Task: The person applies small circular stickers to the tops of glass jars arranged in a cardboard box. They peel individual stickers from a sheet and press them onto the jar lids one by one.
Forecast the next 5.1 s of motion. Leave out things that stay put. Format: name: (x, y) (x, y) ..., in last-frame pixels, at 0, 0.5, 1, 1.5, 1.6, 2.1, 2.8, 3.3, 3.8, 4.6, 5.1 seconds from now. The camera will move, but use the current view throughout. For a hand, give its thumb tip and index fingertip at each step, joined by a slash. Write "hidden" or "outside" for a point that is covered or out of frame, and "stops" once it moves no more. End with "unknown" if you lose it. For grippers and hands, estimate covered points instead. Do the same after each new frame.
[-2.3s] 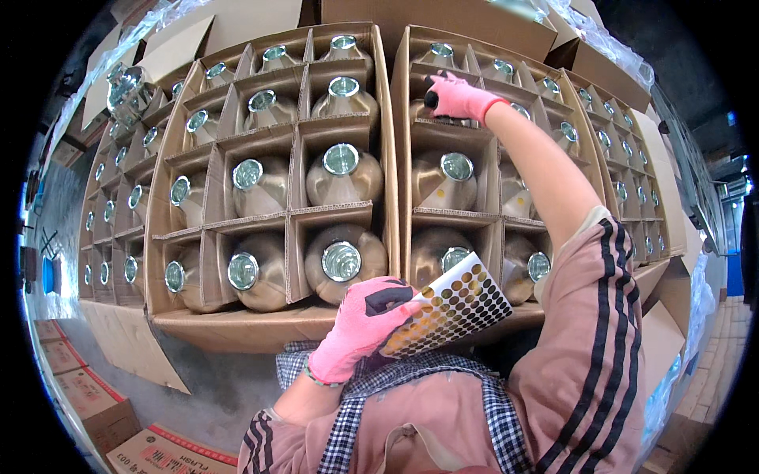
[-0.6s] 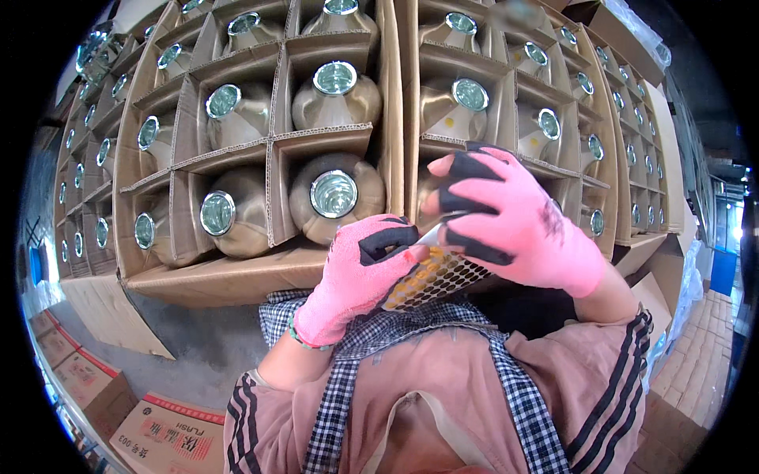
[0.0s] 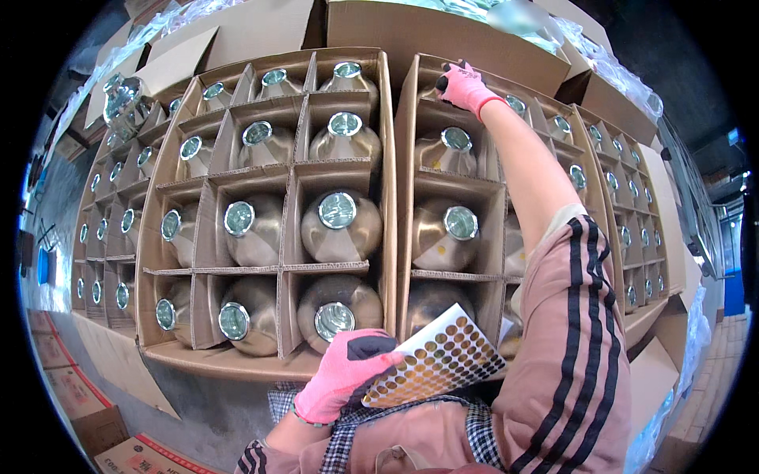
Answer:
sheet of round gold stickers: (436, 361) (436, 360) (431, 362) (434, 376) (436, 374) (419, 380) (432, 386) (414, 377) (431, 373) (433, 372) (436, 363)
left hand: (402, 355)/(398, 355) (403, 356)/(403, 358) (401, 358)/(402, 353) (397, 382)/(378, 337) (387, 382)/(378, 358) (360, 385)/(355, 374) (358, 385)/(355, 372) (353, 378)/(350, 361) (351, 372)/(346, 354) (353, 372)/(352, 354) (362, 360)/(361, 350)
right hand: (440, 94)/(444, 84) (442, 95)/(433, 80) (478, 114)/(481, 105) (474, 352)/(466, 321) (472, 363)/(467, 331) (488, 366)/(494, 352) (484, 369)/(492, 345) (478, 358)/(488, 346) (487, 355)/(491, 338) (492, 354)/(494, 340) (501, 340)/(502, 328)

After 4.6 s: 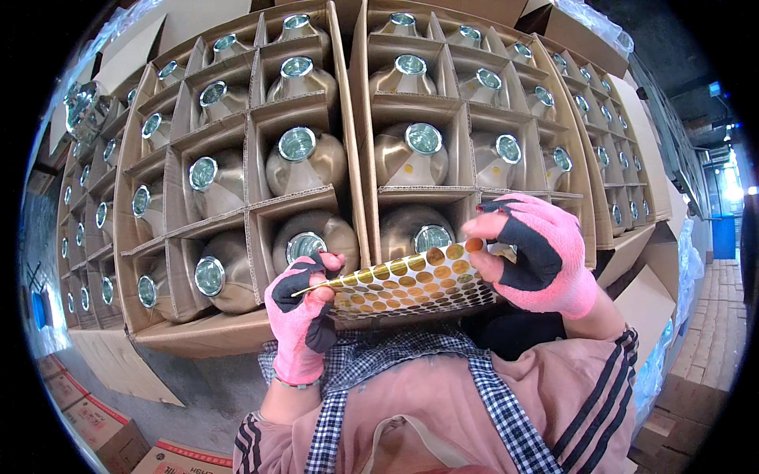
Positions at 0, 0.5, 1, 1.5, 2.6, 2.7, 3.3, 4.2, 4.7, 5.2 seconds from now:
sheet of round gold stickers: (412, 284) (415, 276) (424, 265) (420, 266) (425, 270) (425, 271) (427, 273) (436, 261) (428, 252) (428, 262)
left hand: (328, 299)/(326, 283) (337, 286)/(335, 278) (346, 286)/(339, 267) (348, 279)/(343, 266) (366, 299)/(352, 284) (369, 304)/(353, 288) (372, 307)/(355, 289) (379, 277)/(368, 265) (369, 274)/(360, 260) (360, 284)/(348, 274)
right hand: (474, 255)/(471, 234) (481, 242)/(478, 224) (480, 225)/(480, 208) (485, 225)/(485, 210) (481, 248)/(488, 227) (488, 249)/(487, 224) (498, 259)/(485, 236) (461, 43)/(463, 36) (454, 41)/(447, 32) (492, 213)/(493, 150)

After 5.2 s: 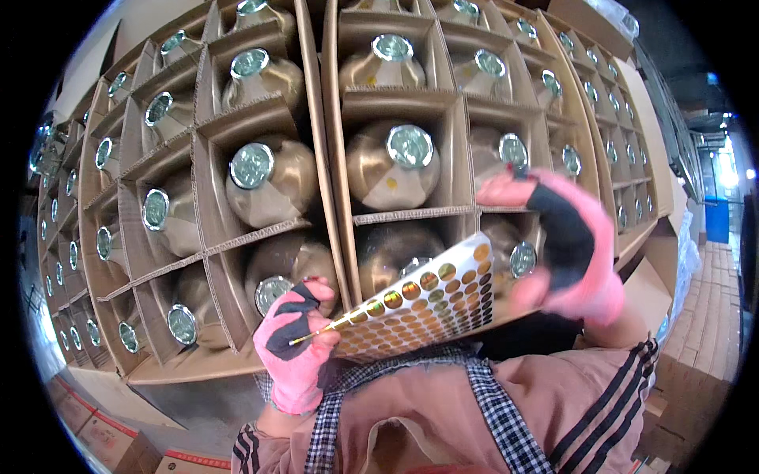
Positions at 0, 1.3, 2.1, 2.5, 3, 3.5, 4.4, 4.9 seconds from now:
sheet of round gold stickers: (415, 308) (406, 363) (401, 363) (405, 362) (413, 352) (409, 348) (418, 315) (421, 288)
round gold sticker: hidden (480, 332) (479, 334) (483, 334) (485, 317) (480, 308) (583, 85) hidden
left hand: (338, 342)/(325, 323) (310, 381)/(299, 351) (313, 380)/(306, 358) (320, 384)/(308, 358) (329, 381)/(312, 354) (325, 377)/(313, 356) (338, 351)/(323, 326) (352, 316)/(334, 303)
right hand: (495, 270)/(505, 189) (490, 346)/(488, 335) (486, 356)/(492, 343) (492, 335)/(497, 334) (504, 312)/(506, 317) (492, 320)/(497, 316) (593, 90)/(586, 87) (527, 38)/(519, 29)

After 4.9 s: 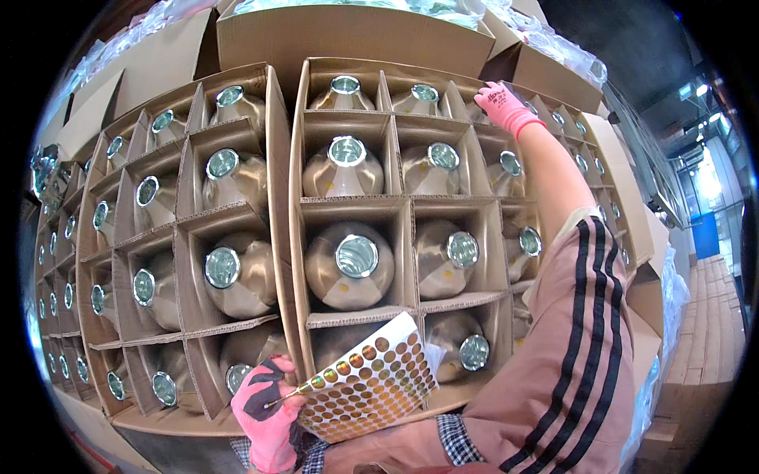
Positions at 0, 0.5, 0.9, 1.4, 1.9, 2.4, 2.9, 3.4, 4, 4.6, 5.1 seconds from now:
sheet of round gold stickers: (368, 383) (370, 373) (371, 374) (376, 391) (350, 405) (353, 416) (291, 390) outside outside (117, 462) (116, 444)
left hand: (304, 405)/(292, 392) (306, 399)/(287, 386) (307, 398)/(294, 382) (322, 409)/(309, 394) (287, 409)/(283, 399) (297, 417)/(289, 401) (221, 438)/(207, 420) outside outside (115, 447)/(104, 439) (106, 430)/(99, 420)
right hand: (489, 111)/(482, 103) (472, 109)/(464, 102) (479, 110)/(475, 104) (485, 79)/(493, 79) outside (473, 386)/(466, 326) (396, 379)/(397, 331) (341, 464)/(337, 437) (293, 409)/(285, 388) (329, 408)/(324, 384) (115, 449)/(105, 426)

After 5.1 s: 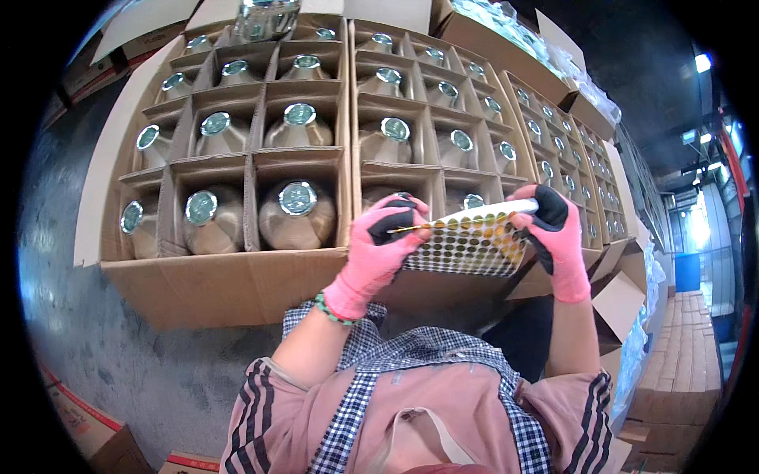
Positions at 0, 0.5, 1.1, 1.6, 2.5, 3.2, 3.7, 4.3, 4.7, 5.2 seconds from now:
sheet of round gold stickers: (468, 241) (454, 282) (460, 276) (454, 283) (463, 293) (456, 287) (456, 284) (466, 262) (458, 240) (464, 253)
left hand: (427, 238)/(423, 225) (428, 293)/(428, 263) (443, 282)/(448, 273) (442, 291)/(445, 275) (457, 295)/(456, 280) (444, 296)/(444, 276) (445, 294)/(444, 276) (424, 239)/(419, 216) (360, 192)/(362, 194) (418, 184)/(408, 162)
right hand: (514, 221)/(521, 194) (464, 281)/(474, 269) (465, 281)/(465, 269) (460, 284)/(463, 271) (463, 287)/(466, 281) (463, 281)/(461, 270) (465, 278)/(464, 266) (506, 256)/(507, 255) (501, 237)/(502, 235) (504, 254)/(509, 244)

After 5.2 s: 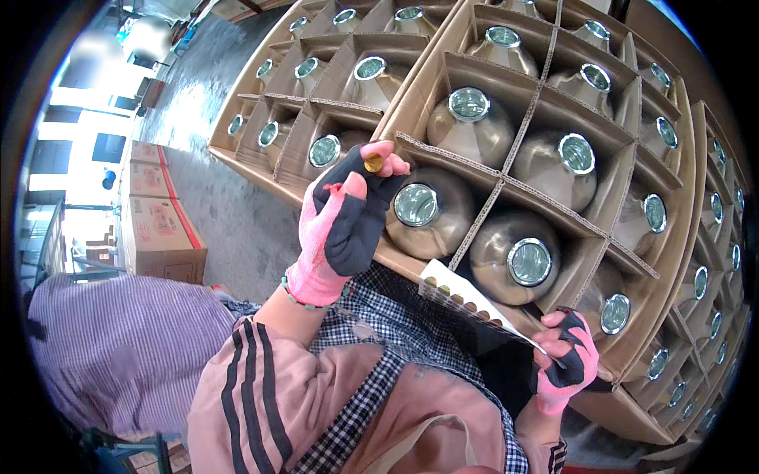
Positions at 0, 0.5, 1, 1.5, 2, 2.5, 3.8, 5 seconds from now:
sheet of round gold stickers: (472, 306) (429, 356) (483, 363) (471, 357) (479, 368) (478, 387) (504, 384) (439, 320)
round gold sticker: (374, 164) (435, 237) hidden hidden hidden hidden hidden hidden
left hand: (340, 177)/(385, 144) (433, 288)/(454, 208) (460, 373)/(499, 338) (451, 369)/(498, 340) (485, 364)/(513, 305) (481, 363)/(499, 351) (593, 326)/(641, 308) (395, 309)/(399, 293)
right hand: (528, 349)/(541, 343) (489, 377)/(490, 362) (501, 378)/(513, 349) (491, 380)/(490, 352) (503, 367)/(512, 351) (500, 383)/(514, 372) (429, 366)/(429, 348) (483, 352)/(500, 345)

